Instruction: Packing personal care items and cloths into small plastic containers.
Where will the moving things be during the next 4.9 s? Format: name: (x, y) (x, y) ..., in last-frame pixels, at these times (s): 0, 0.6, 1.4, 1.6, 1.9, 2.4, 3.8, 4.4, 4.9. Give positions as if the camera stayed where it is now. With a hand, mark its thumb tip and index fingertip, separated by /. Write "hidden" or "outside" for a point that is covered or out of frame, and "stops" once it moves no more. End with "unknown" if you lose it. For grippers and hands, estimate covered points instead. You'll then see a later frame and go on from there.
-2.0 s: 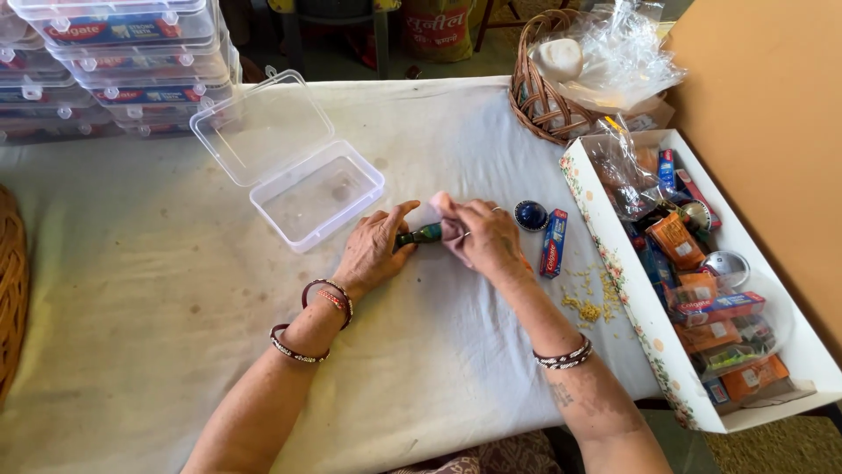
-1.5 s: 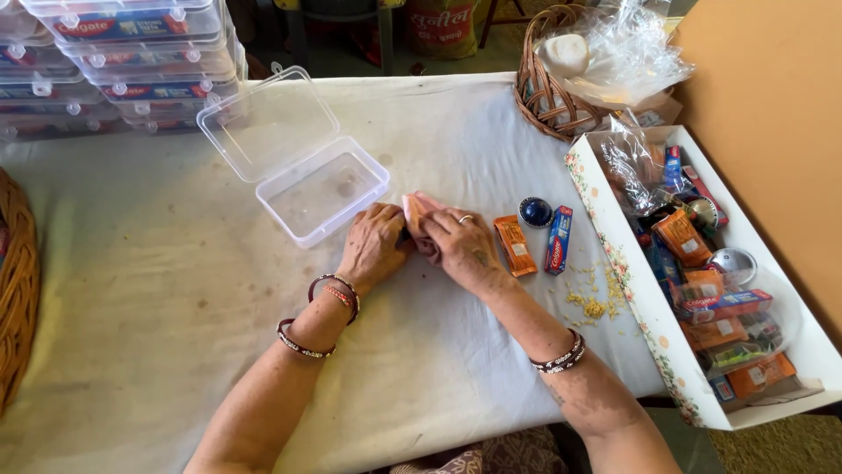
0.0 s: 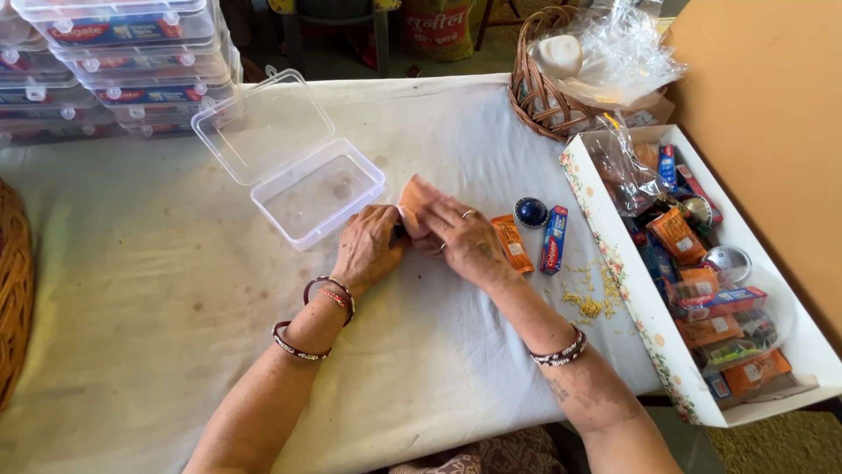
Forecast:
small dark green bottle: (400, 232) hidden hidden (424, 227) (437, 220) (429, 223) (411, 231) hidden hidden
pink wiping cloth: (417, 207) (410, 215) (408, 210) (429, 198) (451, 186) (436, 193) (417, 209) (415, 211) (401, 216)
right hand: (442, 231)/(423, 210) (423, 239)/(414, 217) (438, 228)/(415, 214) (443, 220)/(433, 199) (461, 213)/(462, 191) (458, 211)/(446, 199) (451, 223)/(424, 207) (448, 224)/(427, 210) (441, 225)/(422, 209)

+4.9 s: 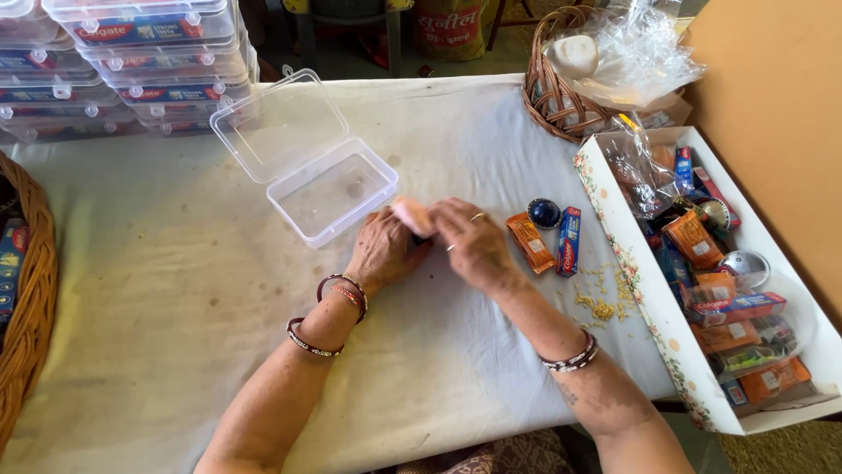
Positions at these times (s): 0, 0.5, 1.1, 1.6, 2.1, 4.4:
pink wiping cloth: (413, 216) (459, 183) (441, 205) stops
right hand: (453, 226)/(434, 209) (482, 206)/(474, 187) (466, 224)/(454, 198) stops

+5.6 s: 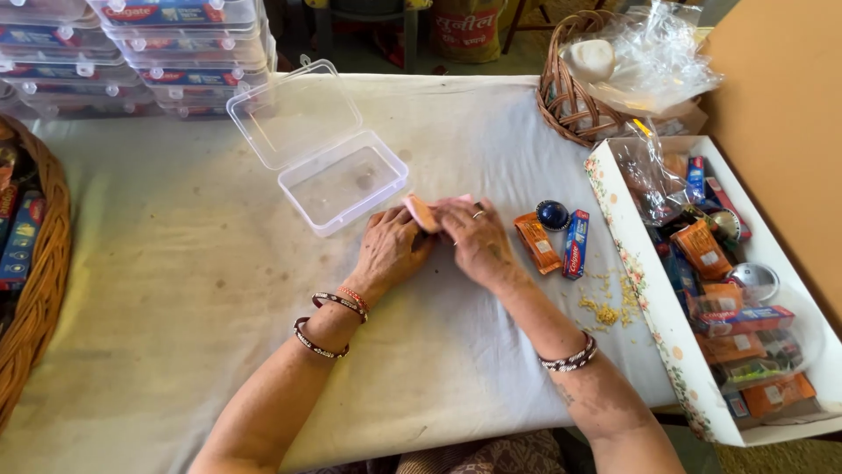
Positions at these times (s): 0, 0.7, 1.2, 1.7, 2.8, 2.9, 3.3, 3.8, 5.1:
small dark green bottle: hidden hidden (443, 231) (450, 224) (340, 170) stops
pink wiping cloth: (424, 212) (426, 209) (442, 195) (447, 200) (582, 186) (581, 184) (424, 237) (439, 213) (435, 206)
blue and red Colgate toothpaste box: (576, 244) (576, 244) (576, 244) (576, 244) (580, 252) (580, 254) (484, 224) (460, 263) (447, 228)
left hand: (431, 242)/(432, 227) (428, 237)/(428, 225) (434, 246)/(428, 224) (430, 238)/(423, 222) (442, 246)/(445, 238) (441, 250)/(445, 240) (433, 252)/(439, 212) (467, 282)/(448, 231) (432, 236)/(429, 230)
right hand: (462, 225)/(435, 211) (466, 234)/(447, 212) (467, 215)/(459, 196) (484, 222)/(465, 196) (576, 209)/(596, 189) (579, 207)/(596, 185) (466, 248)/(437, 233) (469, 238)/(456, 215) (469, 229)/(450, 209)

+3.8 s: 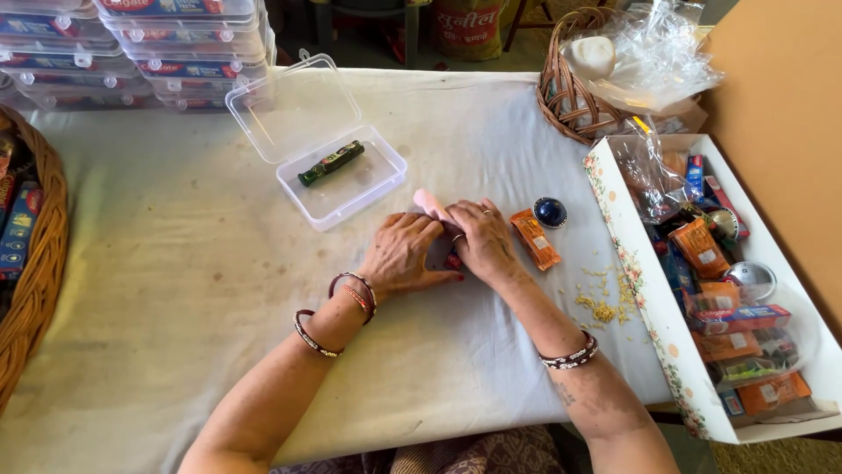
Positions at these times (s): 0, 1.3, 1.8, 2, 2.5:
pink wiping cloth: (433, 207) (428, 200) (416, 206) (450, 193) (433, 204)
blue and red Colgate toothpaste box: (453, 255) (440, 221) (476, 204) (443, 221) (439, 227)
left hand: (460, 276)/(441, 224) (425, 229)/(422, 223) (428, 240)/(422, 220) (430, 237)/(421, 221) (423, 229)/(425, 221)
right hand: (463, 232)/(449, 208) (463, 222)/(443, 203) (449, 233)/(433, 216) (473, 203)/(460, 195) (469, 222)/(440, 206)

